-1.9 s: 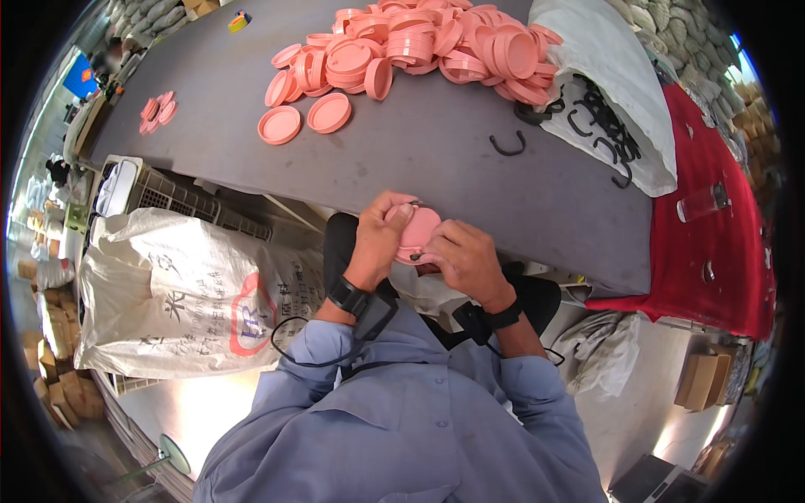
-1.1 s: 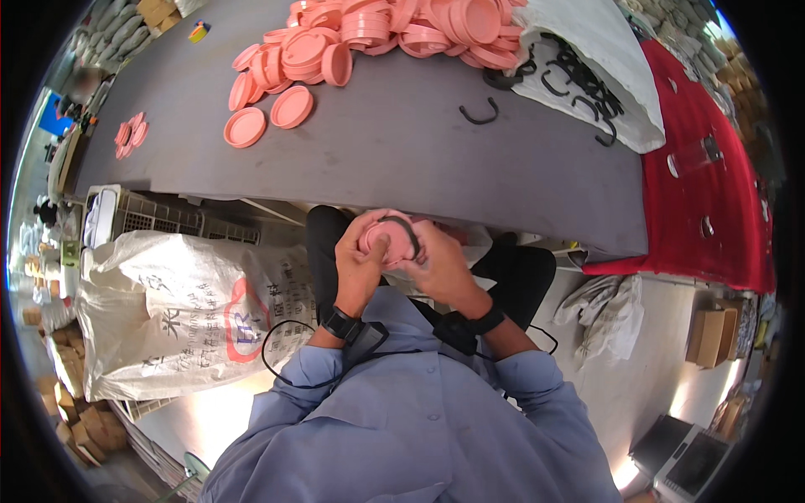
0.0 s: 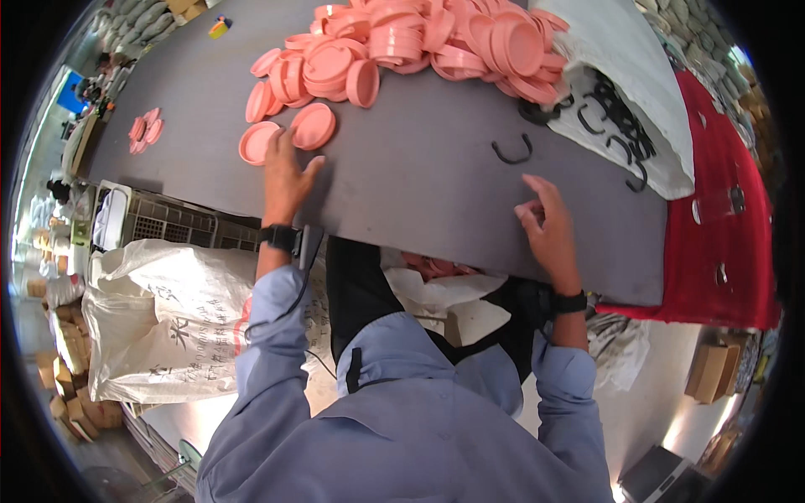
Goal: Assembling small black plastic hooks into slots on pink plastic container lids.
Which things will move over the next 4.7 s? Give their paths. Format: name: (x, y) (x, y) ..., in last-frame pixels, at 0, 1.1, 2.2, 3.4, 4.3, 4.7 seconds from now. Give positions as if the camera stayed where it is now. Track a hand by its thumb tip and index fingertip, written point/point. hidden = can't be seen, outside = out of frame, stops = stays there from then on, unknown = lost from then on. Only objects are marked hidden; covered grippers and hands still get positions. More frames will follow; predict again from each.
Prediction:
pink plastic lid: (312, 126) (421, 257) (401, 283) (396, 283) (396, 276) (400, 274)
black plastic hook: (512, 157) (445, 240) (420, 278) (419, 300) (423, 296) (426, 290)
left hand: (316, 151)/(297, 131) (425, 259)/(415, 214) (406, 246)/(408, 235) (407, 243)/(407, 238) (407, 235)/(405, 235) (402, 238)/(396, 237)
right hand: (520, 211)/(526, 182) (454, 240)/(447, 230) (417, 306)/(420, 295) (407, 306)/(414, 300) (407, 302)/(413, 296) (414, 296)/(422, 289)

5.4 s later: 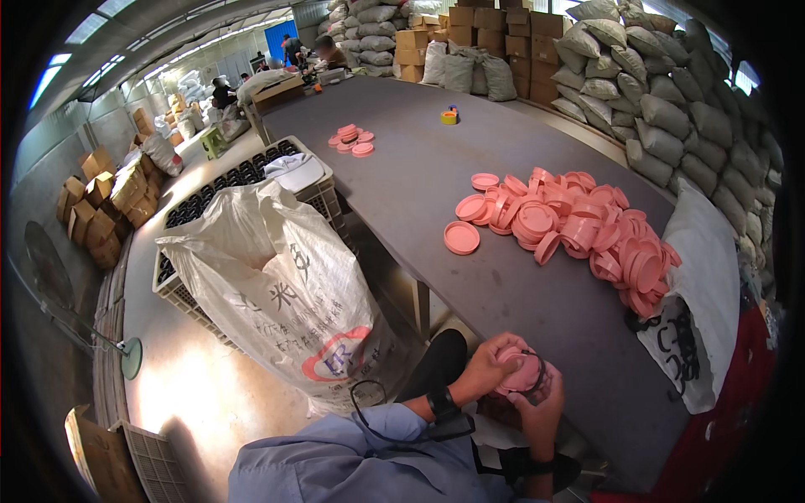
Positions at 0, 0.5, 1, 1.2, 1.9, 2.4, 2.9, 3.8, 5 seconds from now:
pink plastic lid: (519, 371) (522, 369) (511, 381) (485, 402) hidden hidden hidden hidden hidden
black plastic hook: (540, 375) (527, 365) (509, 382) (493, 401) hidden hidden hidden hidden hidden
pink plastic lid: (462, 238) (462, 238) (462, 238) (462, 238) (454, 235) (484, 258) (524, 315) (535, 323) (537, 328)
left hand: (520, 362)/(525, 350) (523, 353)/(535, 341) (517, 368)/(521, 352) (479, 368)/(481, 358) (439, 233)/(422, 226) (473, 252)/(469, 239) (505, 307)/(503, 292) (519, 315)/(522, 301) (523, 359)/(533, 329)
right hand: (511, 395)/(540, 366) (511, 391)/(532, 363) (498, 399)/(519, 369) (487, 423)/(501, 393) (506, 435)/(516, 424) (615, 348)/(625, 332) (598, 252)/(625, 238) (613, 341)/(622, 336) (641, 323)/(647, 317)

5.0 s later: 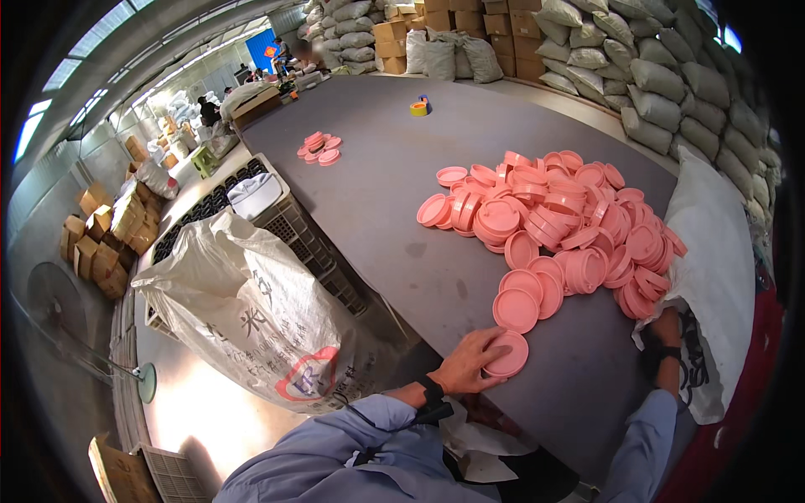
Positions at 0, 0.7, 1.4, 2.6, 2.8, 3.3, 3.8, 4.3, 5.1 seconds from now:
pink plastic lid: (504, 353) (503, 346) (490, 353) (511, 385) (505, 390) (515, 412) (499, 431) (499, 430) (502, 422)
black plastic hook: hidden hidden hidden (621, 388) (619, 381) (554, 397) (547, 407) (527, 417) (490, 421)
left hand: (501, 379)/(512, 347) (511, 357)/(511, 332) (498, 332)/(502, 317) (510, 363)/(516, 342) (506, 368)/(513, 344) (513, 392)/(515, 357) (512, 409)/(526, 394) (510, 405)/(522, 397) (511, 382)/(517, 380)
right hand: (654, 321)/(660, 314) (643, 377)/(652, 363) (657, 382)/(661, 368) (611, 402)/(620, 396) (603, 394)/(614, 391) (540, 409)/(547, 397) (545, 413)/(549, 406) (533, 416)/(539, 401) (497, 431)/(504, 426)

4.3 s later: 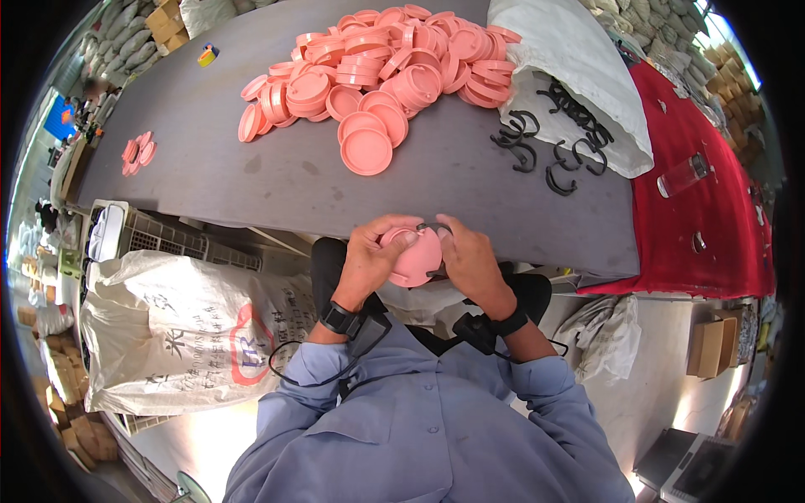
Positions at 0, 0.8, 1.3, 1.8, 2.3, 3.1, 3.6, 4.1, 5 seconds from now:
pink plastic lid: (413, 255) (410, 243) (387, 295) (401, 279) hidden hidden hidden hidden hidden
black plastic hook: (440, 239) (409, 264) (403, 279) (397, 273) hidden hidden hidden hidden hidden
pink plastic lid: (366, 151) (366, 151) (366, 151) (366, 151) (366, 151) (368, 172) (403, 215) (417, 239) (415, 252)
black plastic hook: (557, 187) (557, 187) (557, 187) (557, 187) (557, 187) (541, 181) (509, 185) (446, 229) (409, 274)
left hand: (413, 236)/(418, 222) (398, 216)/(403, 213) (393, 294)/(390, 270) (398, 283)/(403, 257) (369, 213)/(367, 208) (369, 172)/(361, 156) (407, 215)/(394, 188) (414, 217)/(420, 203) (411, 224)/(423, 219)
right hand: (444, 234)/(440, 219) (422, 269)/(423, 259) (406, 292)/(407, 278) (402, 306)/(408, 283) (450, 299)/(445, 278) (545, 184)/(554, 178) (508, 184)/(501, 184) (454, 235)/(437, 240) (423, 279)/(424, 274)

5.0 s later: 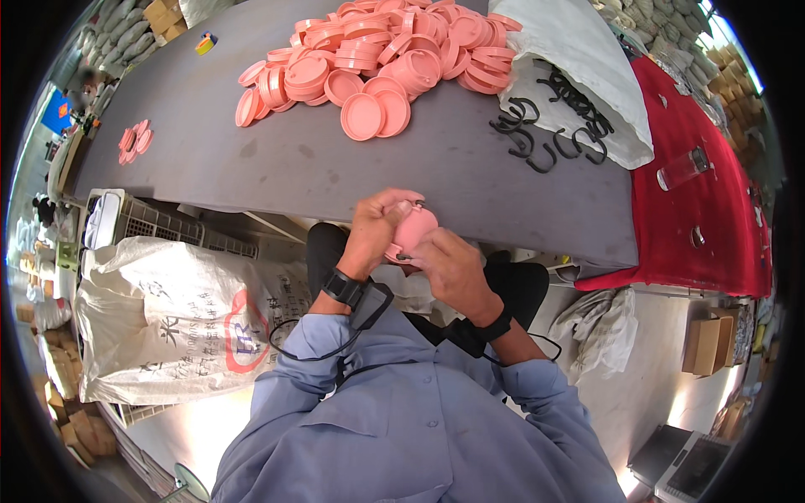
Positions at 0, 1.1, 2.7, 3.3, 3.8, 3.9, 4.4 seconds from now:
pink plastic lid: (411, 234) (399, 249) hidden hidden hidden hidden hidden
black plastic hook: (405, 257) (423, 244) hidden hidden hidden hidden hidden
pink plastic lid: (362, 117) (362, 117) (371, 111) (394, 179) (425, 231) (426, 244) (431, 254)
black plastic hook: (545, 163) (545, 163) (549, 162) (522, 196) (469, 220) (468, 226) (456, 274)
left hand: (408, 205)/(420, 201) (388, 233)/(391, 224) (365, 136)/(355, 121) (383, 185)/(379, 164) (419, 229)/(413, 200) (427, 237)/(427, 205) (431, 237)/(434, 223)
right hand: (420, 261)/(421, 256) (413, 265)/(422, 237) (531, 180)/(540, 165) (524, 176)/(519, 169) (446, 218)/(441, 216) (445, 227)/(441, 222) (440, 234)/(446, 200)

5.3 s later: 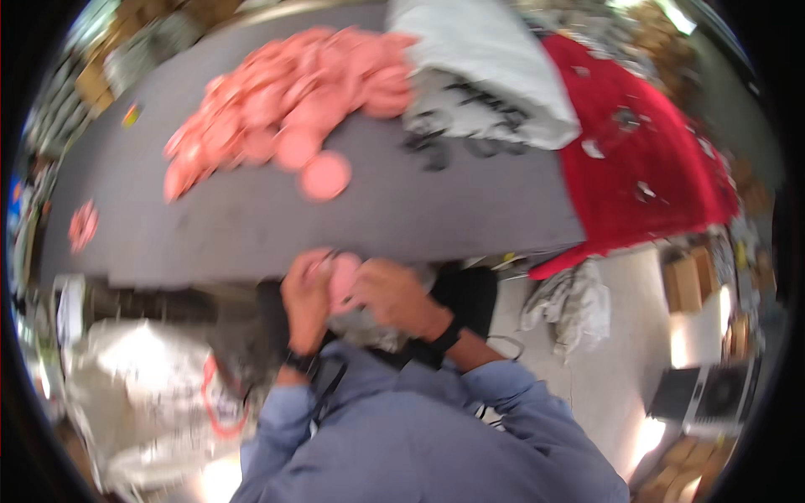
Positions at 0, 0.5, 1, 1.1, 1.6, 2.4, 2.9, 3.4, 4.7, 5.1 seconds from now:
pink plastic lid: (345, 282) (341, 308) (346, 313) (343, 312) hidden hidden hidden hidden hidden hidden
pink plastic lid: (326, 175) (326, 175) (326, 175) (326, 175) (326, 175) (324, 221) (348, 251) (342, 295) (330, 301) (342, 310)
black plastic hook: hidden hidden hidden hidden hidden (459, 158) (383, 240) (353, 263) (341, 274) (359, 302)
left hand: (329, 266)/(327, 256) (340, 297)/(336, 282) (343, 311)/(348, 287) (342, 299)/(349, 282) (310, 220)/(310, 198) (303, 212)/(314, 208) (351, 261)/(336, 236) (342, 273)/(341, 251) (320, 285)/(321, 275) (336, 306)/(337, 290)
right hand: (364, 302)/(360, 296) (352, 308)/(359, 293) (354, 329)/(354, 308) (353, 328)/(349, 308) (392, 302)/(385, 277) (463, 165)/(467, 157) (386, 238)/(378, 228) (369, 264)/(354, 250) (354, 305)/(354, 290) (358, 319)/(358, 304)

